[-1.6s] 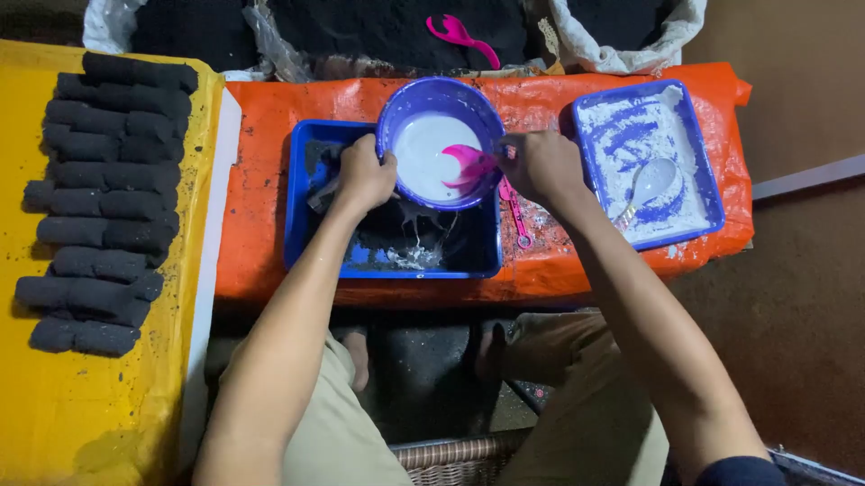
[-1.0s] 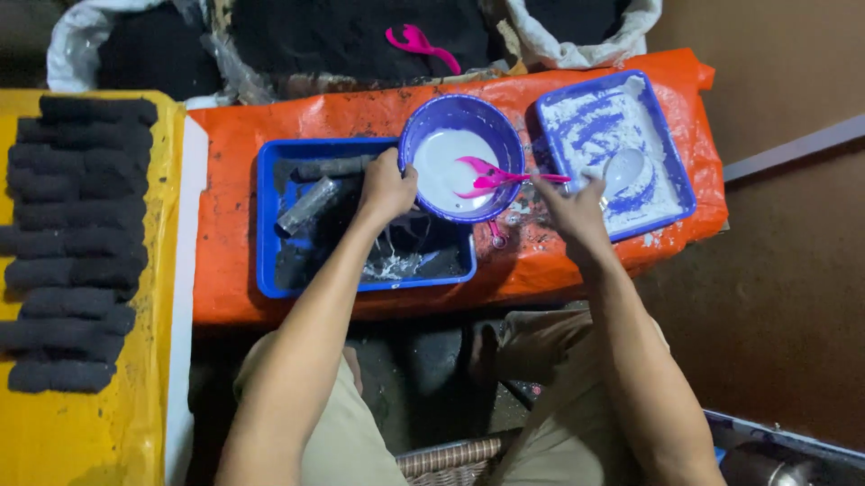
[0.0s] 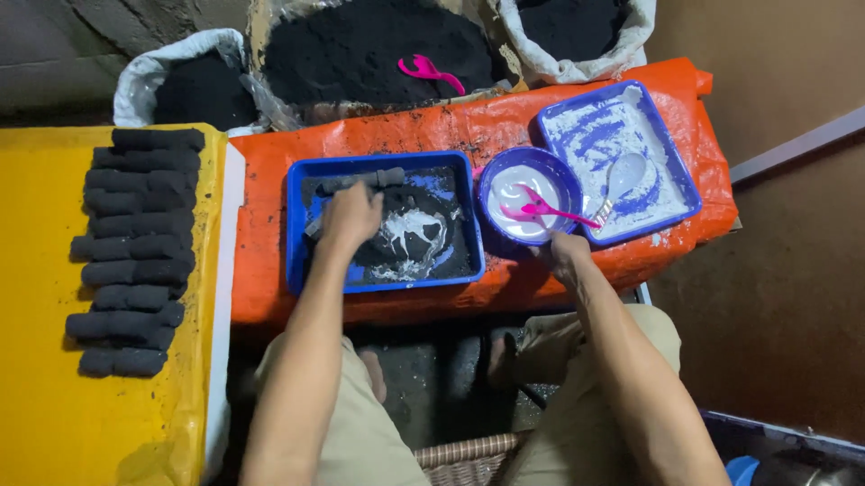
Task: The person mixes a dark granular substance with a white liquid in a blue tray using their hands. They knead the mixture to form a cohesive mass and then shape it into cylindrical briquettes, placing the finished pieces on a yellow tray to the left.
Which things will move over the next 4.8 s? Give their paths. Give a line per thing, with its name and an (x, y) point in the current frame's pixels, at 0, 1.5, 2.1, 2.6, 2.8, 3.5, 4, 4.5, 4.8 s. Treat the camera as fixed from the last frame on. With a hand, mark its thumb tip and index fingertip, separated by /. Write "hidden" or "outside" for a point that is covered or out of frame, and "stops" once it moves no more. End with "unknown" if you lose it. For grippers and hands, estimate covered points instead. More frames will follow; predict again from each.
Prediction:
round purple bowl: (530, 197) (521, 182) stops
black charcoal mixture: (403, 229) (403, 229) (383, 219) (390, 223) stops
left hand: (384, 203)/(374, 208) (309, 233)/(276, 218) (385, 248)/(363, 213) (384, 243)/(375, 218) (382, 245)/(374, 222) (379, 230)/(374, 209) (383, 237)/(377, 223) (384, 230)/(380, 212) (389, 227)/(385, 215)
right hand: (539, 223)/(548, 239) (548, 201)/(573, 216) (390, 257)/(398, 190) (416, 232)/(403, 220) (403, 251)/(390, 206) (413, 230)/(410, 207) (389, 272)/(383, 218) (407, 230)/(407, 221) (409, 221)/(404, 211)

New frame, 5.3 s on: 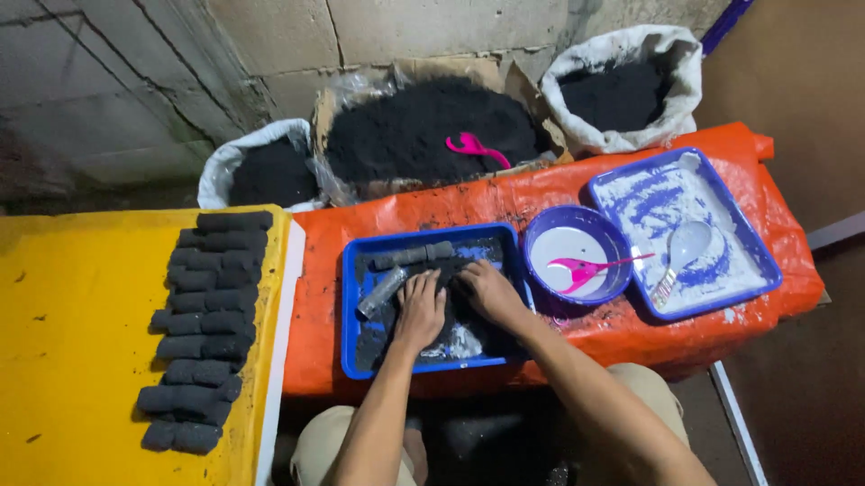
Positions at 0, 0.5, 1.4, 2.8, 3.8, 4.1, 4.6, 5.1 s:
left hand: (442, 291)/(440, 272) (461, 302)/(457, 281) (448, 286)/(450, 288) (456, 296)/(458, 280) (421, 312)/(419, 305) (435, 328)/(431, 315) (436, 335)/(431, 305) (473, 355)/(443, 284)
right hand: (472, 298)/(459, 280) (462, 304)/(465, 274) (462, 289)/(468, 264) (444, 284)/(460, 262) (450, 356)/(440, 341) (481, 341)/(464, 297) (470, 344)/(450, 291) (474, 303)/(463, 282)

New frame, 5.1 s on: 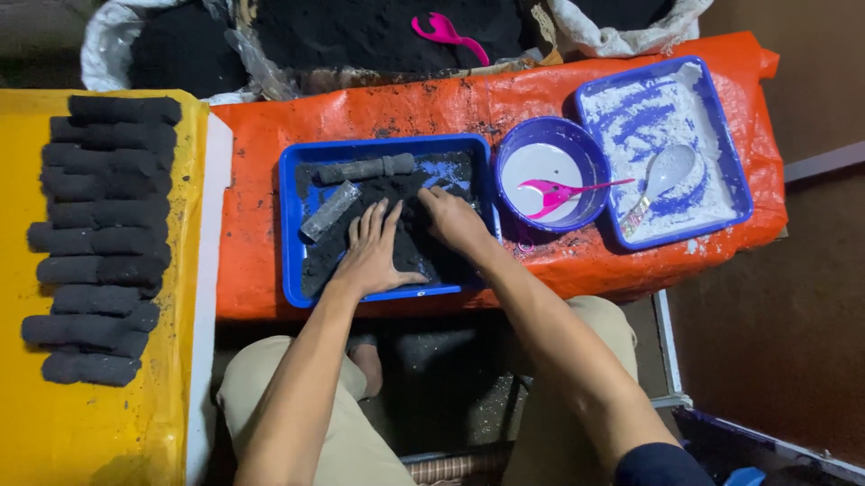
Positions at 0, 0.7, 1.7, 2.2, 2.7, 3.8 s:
left hand: (430, 285)/(400, 204) (414, 237)/(418, 215) (399, 221)/(397, 209) (396, 212)/(391, 215) (398, 210)/(393, 209) (406, 282)/(394, 202)
right hand: (435, 226)/(424, 203) (445, 216)/(440, 207) (423, 241)/(415, 227) (432, 214)/(431, 207) (432, 218)/(424, 196) (438, 270)/(418, 204)

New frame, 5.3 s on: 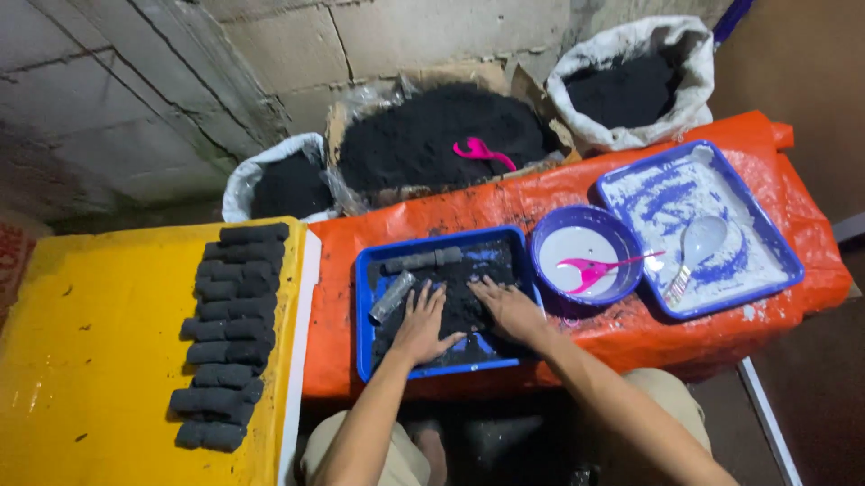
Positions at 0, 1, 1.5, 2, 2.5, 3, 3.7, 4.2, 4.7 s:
left hand: (465, 338)/(445, 297) (459, 316)/(448, 287) (452, 320)/(449, 287) (446, 309)/(441, 300) (461, 331)/(441, 288) (451, 300)/(453, 293) (466, 336)/(439, 280) (479, 331)/(452, 278) (469, 350)/(452, 281)
right hand: (494, 333)/(471, 285) (472, 308)/(464, 287) (493, 320)/(474, 279) (460, 320)/(450, 301) (473, 302)/(476, 290) (468, 299)/(470, 290) (494, 351)/(483, 283) (463, 335)/(455, 273) (509, 334)/(479, 279)

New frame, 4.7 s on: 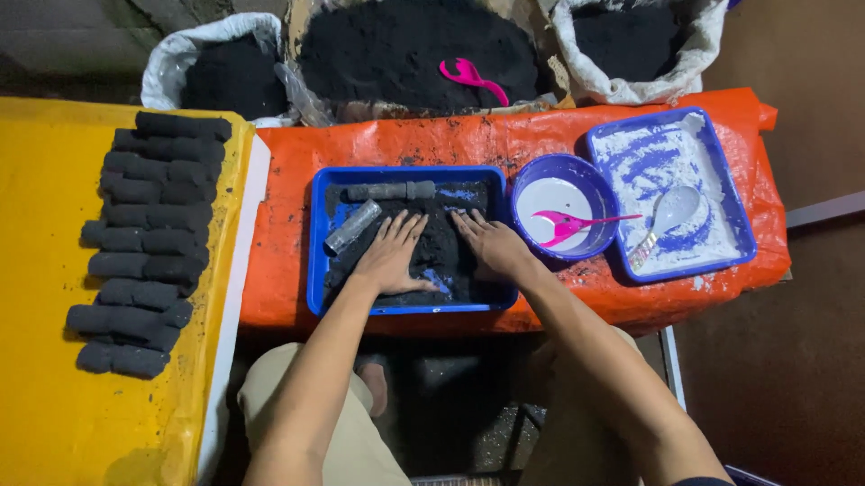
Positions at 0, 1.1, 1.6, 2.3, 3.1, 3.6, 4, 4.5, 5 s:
left hand: (438, 292)/(427, 216) (427, 246)/(423, 217) (416, 234)/(421, 221) (424, 218)/(425, 204) (427, 232)/(430, 227) (423, 260)/(422, 231) (414, 250)/(419, 237) (438, 246)/(419, 215) (435, 236)/(429, 234)
right hand: (479, 280)/(456, 218) (462, 248)/(453, 224) (451, 242)/(451, 224) (457, 234)/(454, 223) (429, 248)/(426, 237) (448, 252)/(446, 235) (449, 252)/(444, 233) (444, 293)/(453, 215) (427, 255)/(427, 234)

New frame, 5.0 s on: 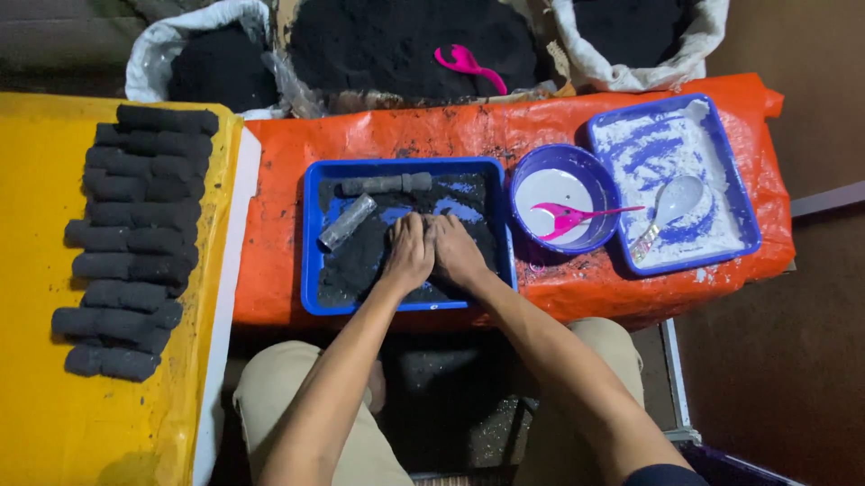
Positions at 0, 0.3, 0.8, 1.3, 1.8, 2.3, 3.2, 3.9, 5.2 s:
black charcoal mixture: (428, 246) (426, 246) (434, 236) (437, 239) (446, 248) (445, 240) (426, 246) (426, 238) (429, 234)
left hand: (431, 230)/(425, 227) (423, 224)/(413, 228) (421, 233)/(421, 211) (438, 273)/(431, 200) (431, 254)/(443, 221) (434, 233)/(434, 211) (429, 228)/(421, 217) (432, 256)/(419, 207) (436, 230)/(419, 196)
right hand: (423, 249)/(422, 228) (432, 246)/(432, 232) (452, 235)/(445, 205) (446, 248)/(439, 200) (458, 251)/(460, 238) (446, 259)/(459, 200) (432, 236)/(431, 227) (442, 238)/(439, 222) (429, 252)/(445, 188)

